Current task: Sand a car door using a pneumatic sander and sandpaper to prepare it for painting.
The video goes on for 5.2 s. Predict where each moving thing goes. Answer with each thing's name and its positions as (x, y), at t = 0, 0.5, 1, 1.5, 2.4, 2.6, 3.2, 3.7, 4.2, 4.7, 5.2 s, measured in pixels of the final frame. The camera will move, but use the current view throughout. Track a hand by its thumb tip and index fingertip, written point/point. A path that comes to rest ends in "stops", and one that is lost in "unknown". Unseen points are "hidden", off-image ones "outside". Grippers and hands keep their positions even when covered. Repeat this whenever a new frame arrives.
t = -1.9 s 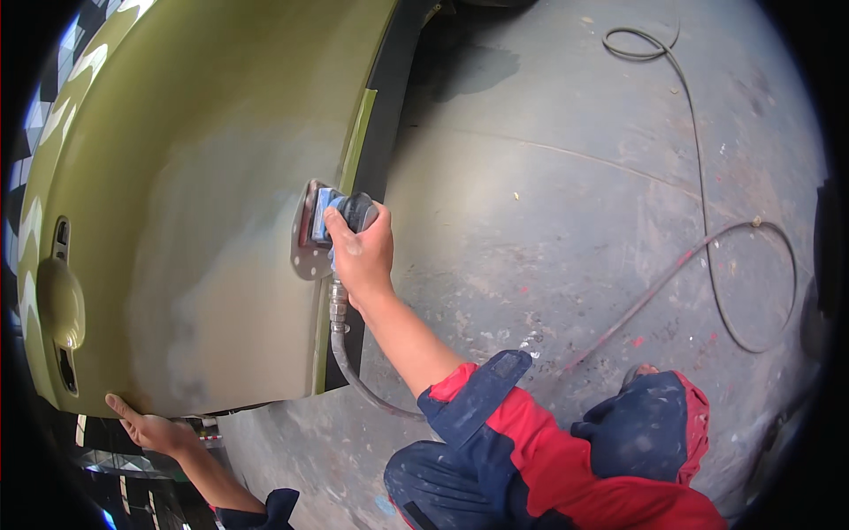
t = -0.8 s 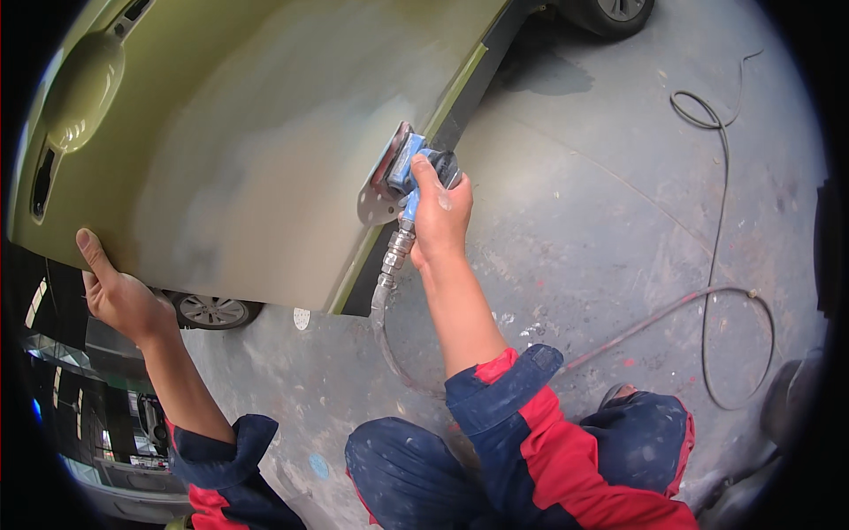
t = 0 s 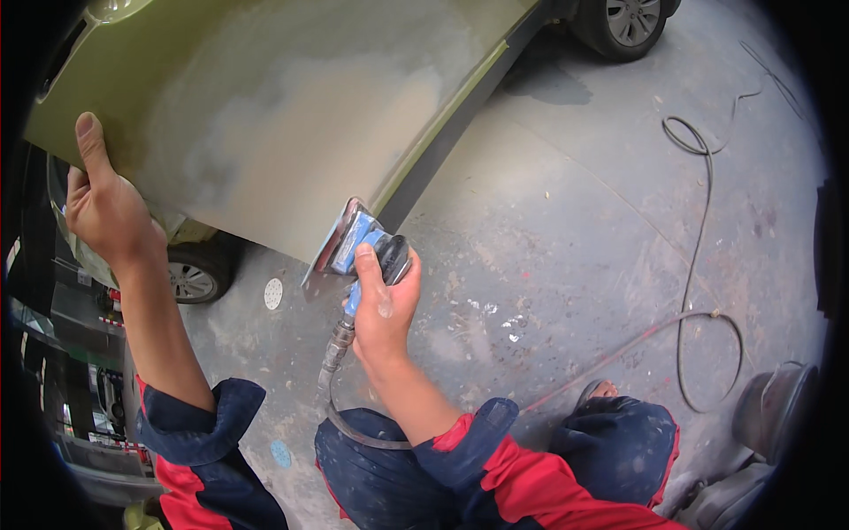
blue and black pneumatic sander: (363, 248) (402, 183) (388, 199) (347, 272) (485, 211) (486, 212) (402, 212) (383, 229) (454, 105) (427, 131) (374, 218)
blue sanding disc with white back: (328, 249) (374, 190) (360, 210) (309, 273) (461, 196) (461, 198) (373, 202) (347, 231) (418, 115) (391, 143) (339, 226)
left hand: (90, 116)/(112, 115) (97, 117)/(115, 127) (100, 114)/(115, 128) (104, 121)/(115, 129) (99, 124)/(111, 127) (101, 121)/(114, 124) (101, 116)/(114, 117) (100, 127)/(113, 125) (77, 164)/(94, 155) (78, 161)/(96, 155) (89, 128)/(110, 124)
right hand: (365, 247)/(385, 241) (416, 170)/(417, 179) (405, 189)/(406, 193) (343, 270)/(373, 263) (506, 194)/(494, 198) (505, 197)/(490, 201) (418, 203)/(411, 212) (391, 222)/(404, 226) (463, 95)/(465, 112) (436, 121)/(442, 137) (379, 213)/(404, 215)

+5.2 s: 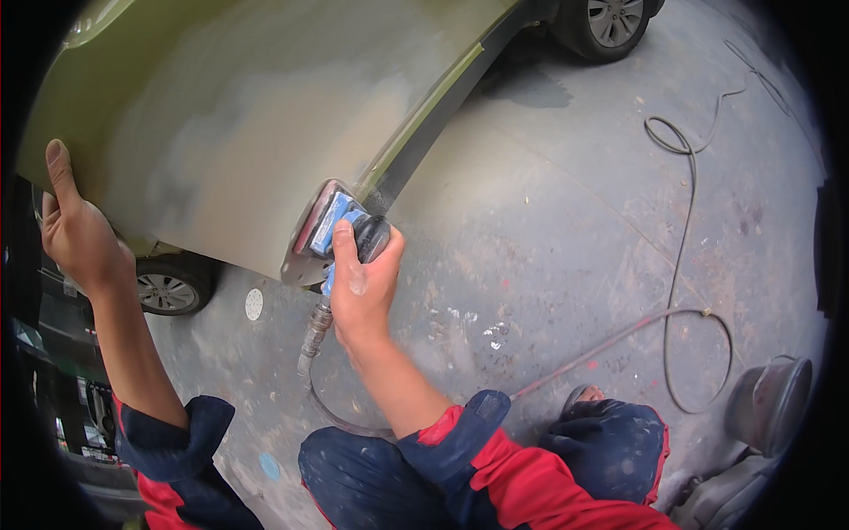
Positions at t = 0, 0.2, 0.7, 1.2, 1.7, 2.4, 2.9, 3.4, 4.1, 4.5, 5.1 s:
blue and black pneumatic sander: (340, 229) (322, 266) (397, 311) (486, 302) (467, 288) (483, 298) stops
blue sanding disc with white back: (305, 238) (285, 272) (352, 314) (452, 299) (438, 289) (399, 339) (344, 379) (374, 348) (412, 290) (405, 293) (405, 301)
left hand: (60, 146)/(80, 140) (68, 143)/(88, 158) (84, 200)/(122, 226) (442, 303)/(441, 297) (419, 272)/(418, 285) (382, 319)/(382, 320) (294, 388)/(303, 384) (332, 337)/(335, 333) (417, 326)/(394, 291) (388, 310)/(391, 301) (393, 294)/(405, 299)
right hand: (344, 224)/(372, 225) (318, 264)/(354, 259) (387, 321)/(425, 300) (480, 301)/(500, 291) (472, 288)/(496, 283) (489, 248)/(511, 234) (299, 276)/(330, 206) (404, 295)/(384, 284) (392, 288)/(409, 263) (396, 272)/(402, 254) (400, 273)/(404, 262)

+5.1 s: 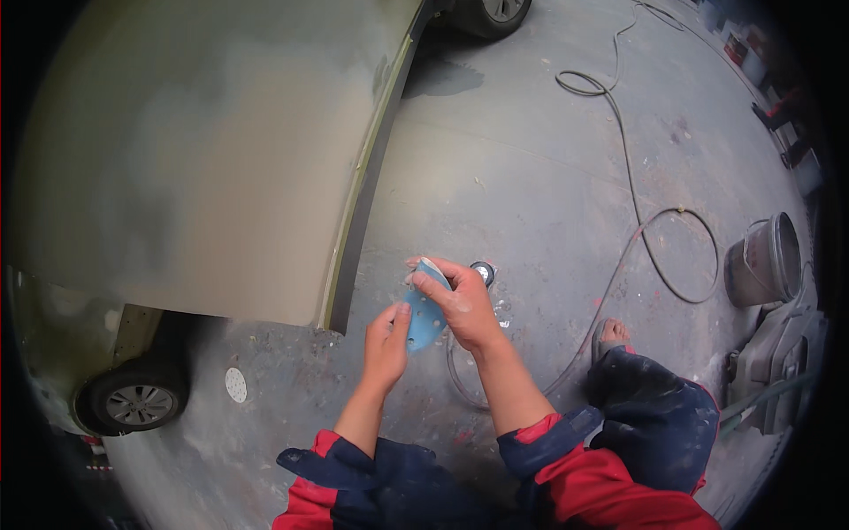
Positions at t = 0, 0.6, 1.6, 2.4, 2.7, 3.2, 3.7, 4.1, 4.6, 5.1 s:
blue sanding disc with white back: (424, 307) (457, 279) (403, 301) (385, 331) (373, 343) (333, 349) (329, 368) (333, 326) (328, 356) (342, 290)
left hand: (407, 307)/(418, 308) (431, 279)/(435, 300) (383, 325)/(390, 343) (331, 332)/(310, 305) (324, 325)/(318, 316) (261, 338)/(299, 302) (263, 341)/(312, 316) (268, 339)/(310, 311) (269, 350)/(307, 322) (277, 352)/(308, 322)
right hand: (415, 277)/(410, 267) (439, 242)/(431, 239) (396, 260)/(386, 251) (371, 272)/(370, 263) (354, 287)/(356, 277) (336, 285)/(342, 290) (334, 303)/(340, 310) (340, 267)/(346, 276) (332, 294)/(337, 302) (348, 226)/(350, 238)

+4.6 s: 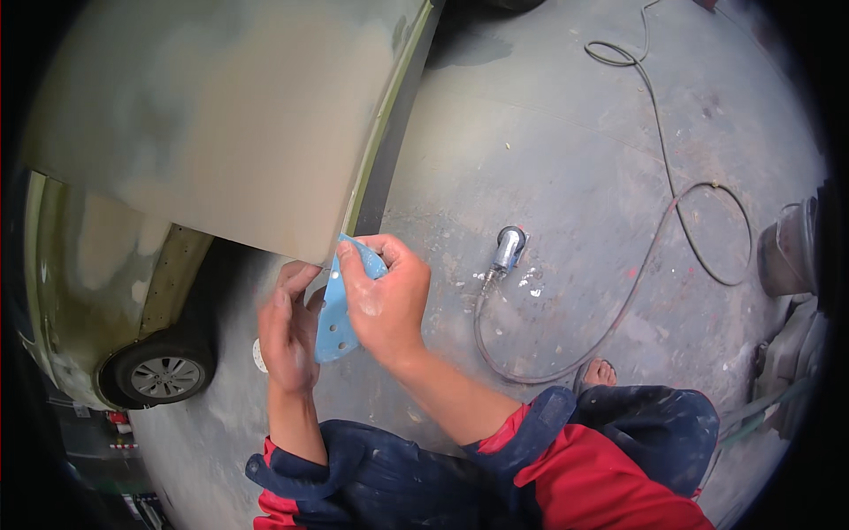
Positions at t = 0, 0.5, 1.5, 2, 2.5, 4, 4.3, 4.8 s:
blue sanding disc with white back: (340, 302) (359, 236) (354, 263) (385, 189) (357, 239) (399, 259) (413, 252) (431, 280)
left hand: (276, 292)/(319, 265) (284, 295)/(320, 266) (284, 298)/(323, 264) (299, 284)/(337, 253) (272, 286)/(316, 257) (382, 271)/(381, 234) (400, 267)/(403, 239) (422, 275)/(414, 252)
right hand: (346, 236)/(352, 246) (366, 169)/(369, 184) (359, 191)/(364, 202) (393, 127)/(393, 144) (363, 170)/(366, 188) (403, 262)/(429, 233) (424, 256)/(430, 256) (438, 237)/(437, 233)

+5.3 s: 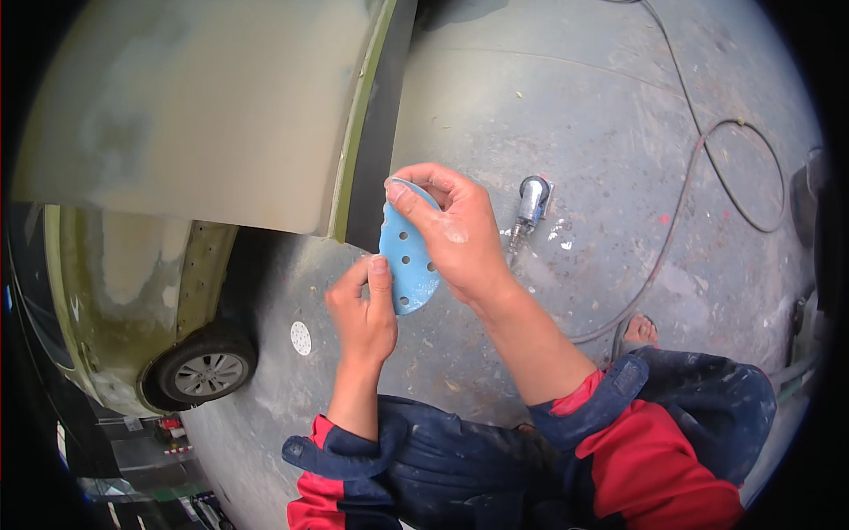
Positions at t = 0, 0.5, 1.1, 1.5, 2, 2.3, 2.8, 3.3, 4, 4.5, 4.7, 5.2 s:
blue sanding disc with white back: (407, 252) (378, 274) (366, 256) (377, 277) (371, 298) (359, 302) (361, 270) (356, 262) (357, 224) (348, 300) (361, 247) (354, 312)
left hand: (385, 255)/(394, 272) (295, 271)/(317, 245) (346, 265)/(359, 267) (305, 274)/(309, 249) (309, 279)/(305, 235) (308, 274)/(306, 233) (299, 281)/(305, 237) (303, 286)/(305, 238) (304, 287)/(306, 241) (299, 283)/(308, 239) (295, 280)/(309, 230) (284, 272)/(296, 227)
right hand: (392, 189)/(393, 186) (369, 198)/(371, 208) (357, 212)/(347, 202) (361, 210)/(362, 207) (341, 224)/(341, 227) (341, 227)/(342, 236) (343, 188)/(347, 200) (342, 185)/(349, 195) (350, 146)/(354, 159) (340, 225)/(346, 237) (354, 175)/(358, 183) (331, 239)/(338, 244)

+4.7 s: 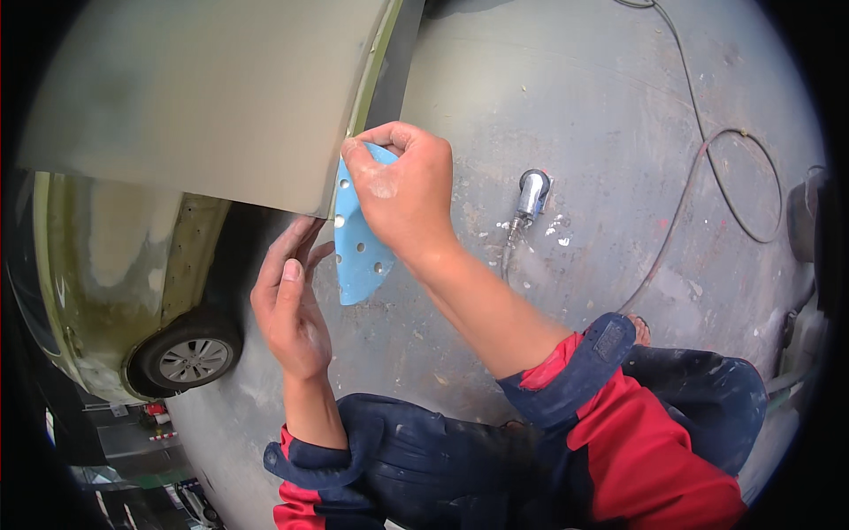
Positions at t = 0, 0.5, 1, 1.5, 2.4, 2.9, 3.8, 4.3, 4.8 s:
blue sanding disc with white back: (359, 232) (349, 301) (372, 271) (379, 244) (356, 200) (341, 207) (428, 70) (451, 68) (470, 92)
left hand: (288, 264)/(304, 212) (277, 256)/(291, 208) (323, 241)/(315, 213) (350, 244)/(357, 250) (282, 262)/(304, 222) (266, 286)/(295, 248) (241, 412)/(199, 344) (115, 320)/(127, 270) (224, 227)/(219, 205)
right hand: (356, 155)/(359, 164) (328, 222)/(335, 227) (368, 194)/(366, 198) (367, 220)/(360, 225) (352, 148)/(354, 158) (340, 144)/(352, 159) (434, 20)/(428, 26) (420, 2)/(439, 27) (438, 37)/(447, 43)

